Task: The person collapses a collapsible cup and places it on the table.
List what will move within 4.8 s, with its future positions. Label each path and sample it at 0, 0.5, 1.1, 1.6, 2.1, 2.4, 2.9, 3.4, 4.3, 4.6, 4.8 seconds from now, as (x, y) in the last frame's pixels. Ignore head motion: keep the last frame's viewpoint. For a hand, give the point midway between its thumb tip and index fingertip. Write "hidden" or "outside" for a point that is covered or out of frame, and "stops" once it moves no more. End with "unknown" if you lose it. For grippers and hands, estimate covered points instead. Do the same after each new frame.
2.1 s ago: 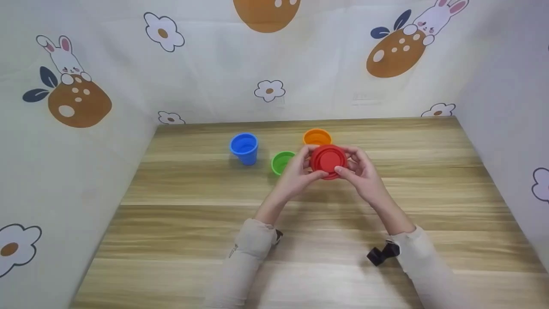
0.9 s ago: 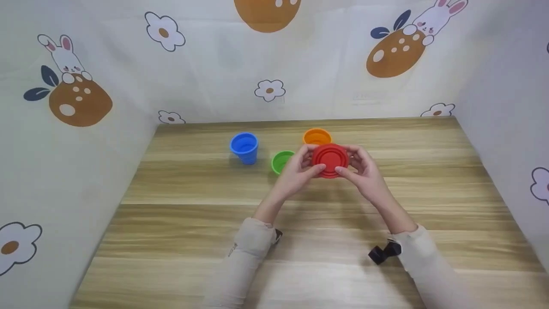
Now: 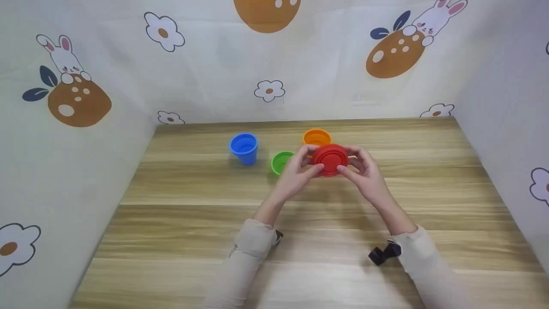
red collapsible cup: (329, 160) (329, 159) (328, 156) (330, 160) (333, 160) (337, 158) (343, 153) (343, 154) (344, 150) stops
left hand: (320, 161) (319, 159) (319, 159) (322, 162) (324, 163) (323, 157) (326, 155) (328, 154) (332, 151) stops
right hand: (336, 160) (337, 161) (341, 157) (341, 156) (342, 160) (345, 158) (352, 155) (350, 156) (353, 153) stops

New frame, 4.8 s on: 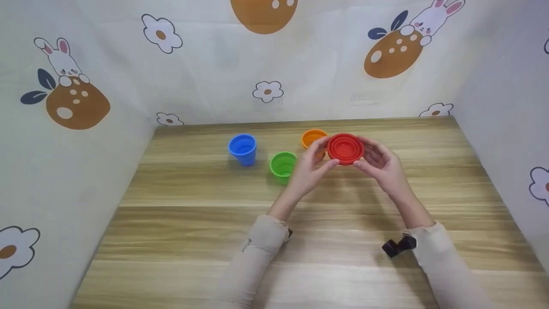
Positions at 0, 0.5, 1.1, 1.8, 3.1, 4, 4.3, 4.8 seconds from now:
red collapsible cup: (345, 149) (348, 149) (352, 153) (350, 162) (347, 170) stops
left hand: (333, 151) (336, 151) (336, 158) (334, 169) (333, 171) (332, 166) (331, 164) (327, 160)
right hand: (354, 152) (356, 152) (359, 156) (357, 165) (354, 173) (356, 167) (355, 166) (349, 164)

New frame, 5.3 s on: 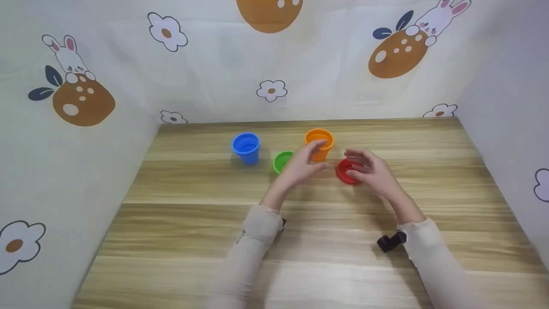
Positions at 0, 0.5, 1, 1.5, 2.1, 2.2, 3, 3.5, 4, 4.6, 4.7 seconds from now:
green collapsible cup: (282, 161) (282, 161) (282, 161) (282, 161) (282, 161) (282, 161) (282, 161) (288, 165) (293, 167) (300, 171) (301, 172)
left hand: (323, 155) (314, 153) (300, 151) (286, 152) (275, 157) (274, 158) (274, 167) (275, 167) (282, 169) (288, 170) (288, 170)
right hand: (343, 164) (335, 165) (326, 168) (318, 170) (307, 172) (305, 172) (298, 171) (298, 170) (303, 170) (311, 168) (311, 168)

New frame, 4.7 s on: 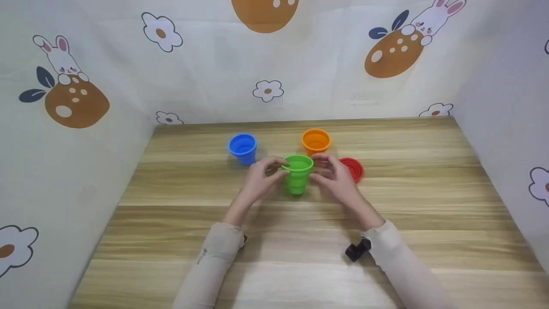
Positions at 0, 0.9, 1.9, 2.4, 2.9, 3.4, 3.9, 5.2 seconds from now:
green collapsible cup: (298, 174) (306, 184) (309, 184) (309, 185) (309, 185) (310, 184) (308, 180) (313, 182)
left hand: (286, 171) (292, 173) (301, 176) (301, 176) (301, 176) (301, 174) (298, 171) (302, 174)

